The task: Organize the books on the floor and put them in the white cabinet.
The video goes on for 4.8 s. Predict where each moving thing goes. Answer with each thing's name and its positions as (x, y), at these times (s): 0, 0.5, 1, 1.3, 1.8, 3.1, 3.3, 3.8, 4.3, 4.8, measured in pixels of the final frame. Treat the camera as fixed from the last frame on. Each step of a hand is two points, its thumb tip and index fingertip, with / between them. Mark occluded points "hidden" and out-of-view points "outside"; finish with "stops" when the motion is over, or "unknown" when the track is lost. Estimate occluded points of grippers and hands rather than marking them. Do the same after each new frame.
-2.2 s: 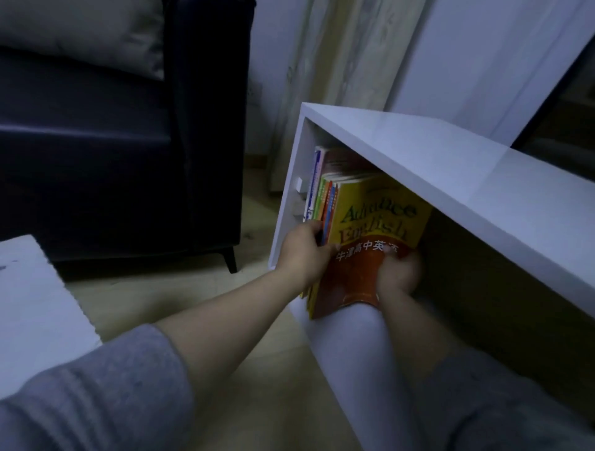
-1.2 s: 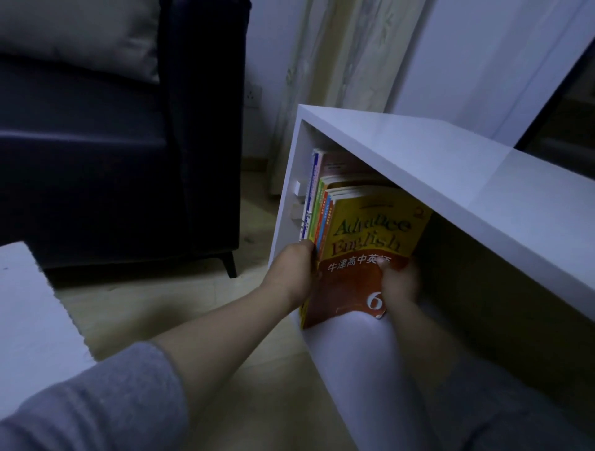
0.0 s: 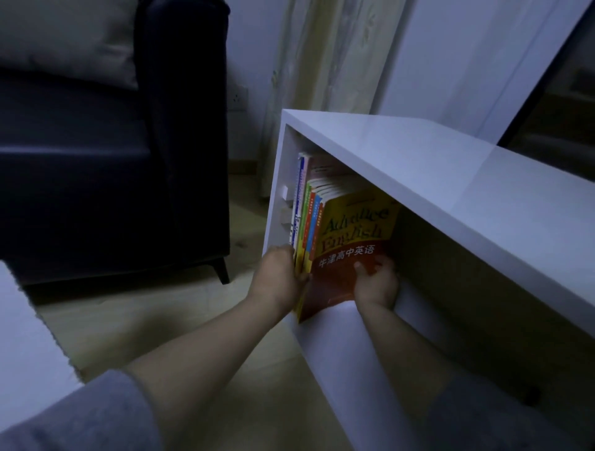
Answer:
left hand: (310, 271)/(296, 255) (281, 280)/(268, 268) (267, 284)/(252, 279) (267, 281)/(252, 281) (252, 281)/(237, 279) unknown
right hand: (356, 263)/(379, 255) (295, 283)/(361, 252) (288, 275)/(358, 247) (289, 273)/(356, 246) (287, 279)/(350, 267) unknown

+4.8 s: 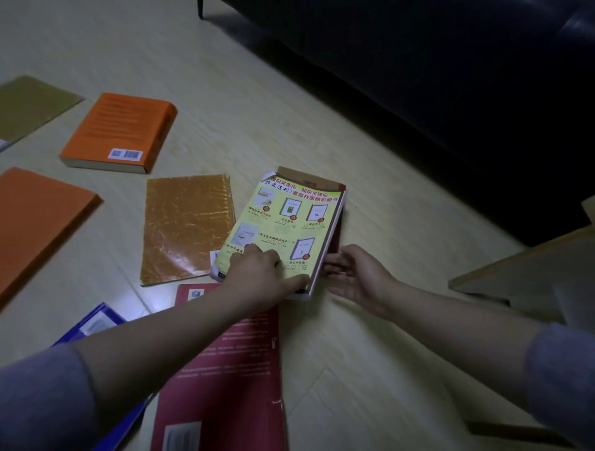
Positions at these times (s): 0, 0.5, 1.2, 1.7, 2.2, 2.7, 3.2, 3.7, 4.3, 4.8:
white magazine with red title and illustrated cover: (283, 231) (272, 224) (265, 182) (311, 188) (393, 342) (384, 343) (376, 361) stops
thin olive-green booklet: (28, 108) (28, 108) (28, 108) (28, 108) (28, 108) (28, 108) (28, 108) (28, 108) (28, 108) (9, 115)
left hand: (306, 274)/(276, 266) (282, 258)/(270, 264) (226, 214)/(244, 215) (252, 239)/(266, 240) (345, 385)/(328, 401) (322, 360)/(311, 374) (196, 275)/(199, 268) (88, 249)/(77, 235) (67, 183)/(64, 172) (50, 157)/(18, 146)
right hand: (339, 249)/(317, 260) (319, 231)/(302, 243) (316, 195)/(278, 237) (341, 200)/(327, 212) (427, 329)/(427, 340) (412, 351)/(436, 336) (268, 262)/(268, 252) (181, 246)/(223, 203) (136, 214)/(161, 185) (140, 216)/(165, 191)

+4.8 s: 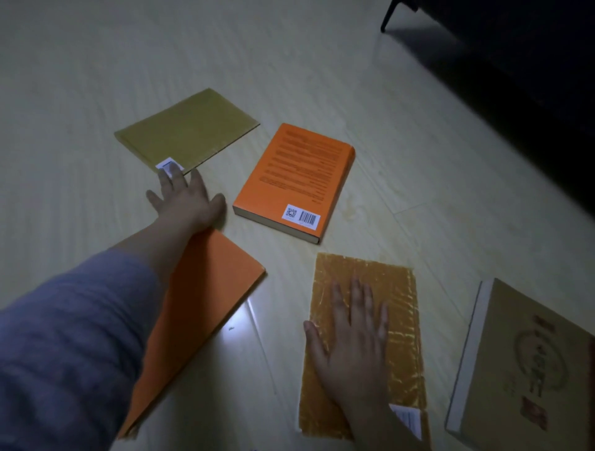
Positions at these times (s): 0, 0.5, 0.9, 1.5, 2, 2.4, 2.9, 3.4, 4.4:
thin olive-green booklet: (188, 131) (196, 152) (231, 149) (327, 300) outside outside outside outside hidden
glossy orange-brown booklet: (363, 346) (363, 346) (363, 346) (368, 368) outside outside outside outside outside
left hand: (220, 195)/(193, 174) (204, 192)/(191, 191) (218, 178)/(215, 171) (281, 327)/(287, 319) outside outside outside outside outside
right hand: (310, 318)/(339, 280) (310, 319)/(339, 279) (310, 319)/(340, 279) (368, 382)/(427, 330) (564, 438)/(561, 407) outside outside outside outside

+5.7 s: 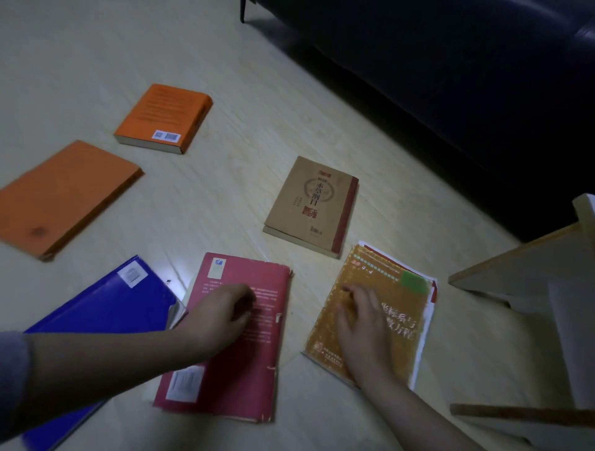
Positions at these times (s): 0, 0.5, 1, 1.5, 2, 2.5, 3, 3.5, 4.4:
glossy orange-brown booklet: (372, 316) (372, 316) (372, 316) (372, 316) (372, 316) (372, 316) (372, 316) (372, 316) (362, 359)
blue math textbook: (98, 330) (74, 353) (78, 332) (219, 269) (332, 249) (384, 302) (390, 317) (384, 314) (378, 315)
left hand: (250, 305)/(258, 298) (155, 348)/(131, 289) (176, 302)/(172, 314) (241, 245)/(265, 244) (315, 271)/(322, 264) (346, 298)/(340, 297) (349, 295)/(355, 288) (340, 306)/(345, 279) (342, 304)/(356, 286)
right hand: (341, 305)/(339, 286) (282, 308)/(274, 295) (278, 310)/(271, 295) (290, 274)/(317, 223) (385, 280)/(379, 287) (404, 351)/(405, 351) (409, 371)/(408, 374) (397, 351)/(401, 353) (417, 333)/(414, 339)

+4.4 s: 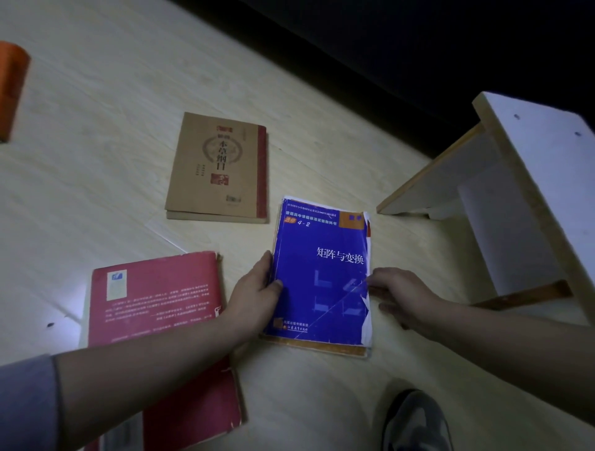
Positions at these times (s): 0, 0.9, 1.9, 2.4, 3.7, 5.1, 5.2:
white magazine with red title and illustrated cover: hidden hidden (389, 182) (396, 148) outside outside outside
glossy orange-brown booklet: (316, 347) (345, 357) (311, 214) hidden outside outside outside
blue math textbook: (321, 274) (339, 273) (375, 243) (369, 240) outside outside outside
left hand: (281, 274)/(290, 250) (298, 272)/(290, 262) (311, 248)/(307, 213) (305, 240)/(305, 214) outside outside outside
right hand: (360, 274)/(358, 279) (352, 264)/(357, 257) (366, 257)/(389, 237) (369, 256)/(387, 239) outside outside outside

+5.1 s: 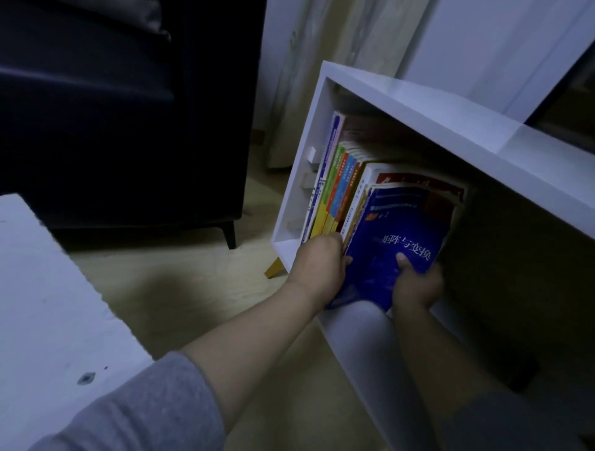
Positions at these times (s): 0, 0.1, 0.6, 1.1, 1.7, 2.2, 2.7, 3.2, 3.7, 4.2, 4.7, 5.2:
white magazine with red title and illustrated cover: (390, 179) (390, 176) (385, 175) (376, 176) (363, 185) (355, 199) (352, 205) (366, 212) (366, 212) hidden hidden hidden
glossy orange-brown booklet: (357, 216) (356, 213) (351, 215) (349, 216) (344, 226) (342, 234) (339, 235) (355, 224) hidden hidden hidden hidden
blue math textbook: (395, 246) (392, 244) (387, 239) (385, 232) (380, 233) (381, 234) (381, 236) (405, 247) (405, 247) hidden hidden hidden
left hand: (349, 252)/(339, 247) (348, 250)/(338, 245) (344, 247)/(331, 235) (344, 246)/(333, 234) (337, 252)/(320, 242) (322, 264)/(309, 251) (310, 272)/(297, 259) (272, 297)/(256, 283) (148, 265)/(119, 240) unknown
right hand: (400, 255)/(425, 254) (398, 251)/(424, 251) (394, 247)/(420, 245) (387, 240)/(414, 237) (383, 240)/(404, 252) (374, 249)/(376, 254) (362, 253)/(371, 255) (323, 265)/(333, 260) (209, 185)/(217, 175) unknown

